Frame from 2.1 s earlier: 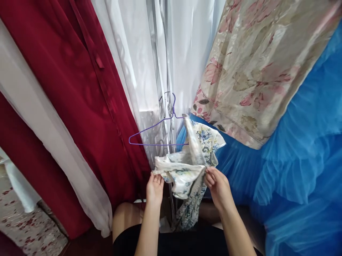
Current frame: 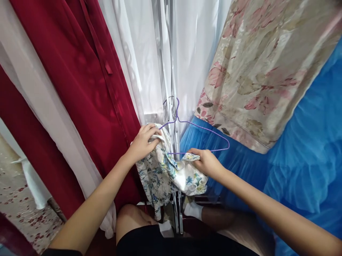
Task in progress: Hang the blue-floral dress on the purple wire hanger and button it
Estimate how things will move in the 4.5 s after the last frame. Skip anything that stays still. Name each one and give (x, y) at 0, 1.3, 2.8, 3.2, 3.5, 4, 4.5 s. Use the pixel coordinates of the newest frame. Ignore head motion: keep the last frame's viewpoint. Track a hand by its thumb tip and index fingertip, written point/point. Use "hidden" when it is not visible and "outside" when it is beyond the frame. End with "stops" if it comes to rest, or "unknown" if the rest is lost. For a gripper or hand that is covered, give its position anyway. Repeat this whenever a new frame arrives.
blue-floral dress: (166, 173) hidden hidden hidden hidden (172, 182) (170, 183)
purple wire hanger: (182, 132) hidden hidden hidden hidden (170, 126) (170, 126)

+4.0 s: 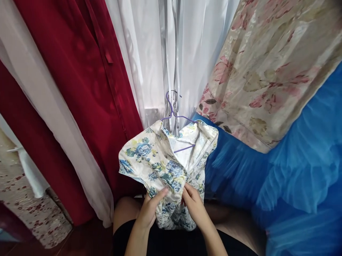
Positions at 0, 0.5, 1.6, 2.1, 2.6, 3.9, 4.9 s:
blue-floral dress: (170, 178) (168, 178) (169, 165) (168, 169) (177, 162) (215, 188) (171, 160)
left hand: (167, 186)/(163, 175) (142, 181)/(135, 180) (168, 176)/(168, 172) (160, 126)/(162, 127) (137, 158)/(135, 162) (181, 198)/(176, 201) (132, 132)/(136, 129)
right hand: (178, 185)/(181, 197) (184, 189)/(187, 202) (176, 136)/(173, 143) (174, 146)/(175, 153) (176, 165)/(175, 171) unknown

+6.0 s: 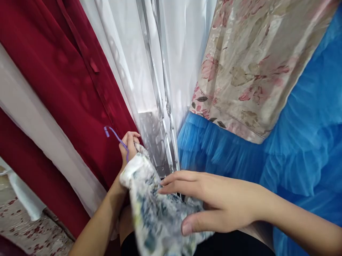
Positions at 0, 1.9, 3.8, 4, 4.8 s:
blue-floral dress: (158, 213) (178, 173) (177, 173) (180, 171) (176, 168)
purple wire hanger: (123, 145) (173, 123) stops
left hand: (130, 130)/(138, 136) (184, 202)/(179, 187) (194, 204)/(191, 191) unknown
right hand: (184, 233)/(158, 196) (245, 153)/(240, 150) (192, 185)/(196, 196) (198, 184)/(202, 195) (184, 165)/(184, 175)

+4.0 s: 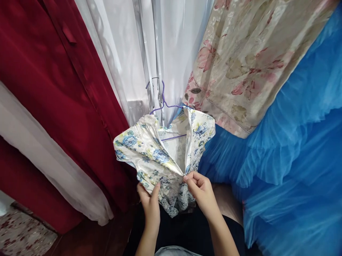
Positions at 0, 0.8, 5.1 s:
blue-floral dress: (168, 162) (164, 159) (194, 205)
right hand: (185, 175)/(188, 185) (172, 157)/(172, 166) (205, 197)/(206, 206)

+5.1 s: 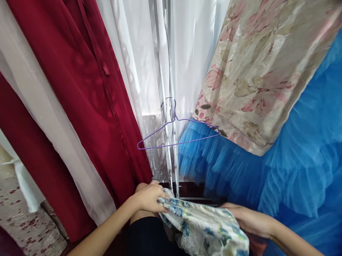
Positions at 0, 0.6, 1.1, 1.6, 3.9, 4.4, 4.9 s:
blue-floral dress: (206, 228) (173, 177) (185, 168) (190, 178) hidden (171, 199) (164, 177)
purple wire hanger: (176, 130) (176, 129) (182, 125) (184, 123) hidden hidden (164, 128)
right hand: (218, 220)/(220, 231) (205, 143)/(207, 123) (220, 135)/(224, 123) (213, 129)/(217, 114) (194, 242)/(184, 232) (191, 243)/(181, 242) (185, 200)/(184, 208)

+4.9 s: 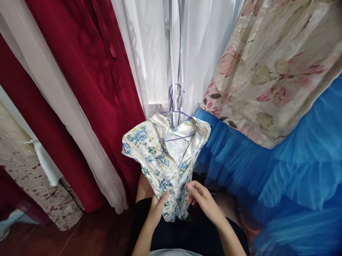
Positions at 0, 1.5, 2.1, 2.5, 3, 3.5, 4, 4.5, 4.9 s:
blue-floral dress: (168, 164) (170, 157) (173, 160) (172, 147) (181, 169) (192, 200) (215, 193) (182, 159) (178, 155)
left hand: (166, 191)/(167, 183) (184, 192)/(184, 194) (179, 128)/(181, 130) (118, 113)/(121, 116) (145, 160)/(144, 162) (190, 174)/(192, 177) (193, 209)/(191, 210) (163, 154)/(164, 159) (133, 137)/(132, 140)
right hand: (188, 185)/(187, 191) (179, 122)/(177, 128) (180, 132)/(179, 140) (176, 151)/(177, 159) (197, 175)/(199, 187) unknown

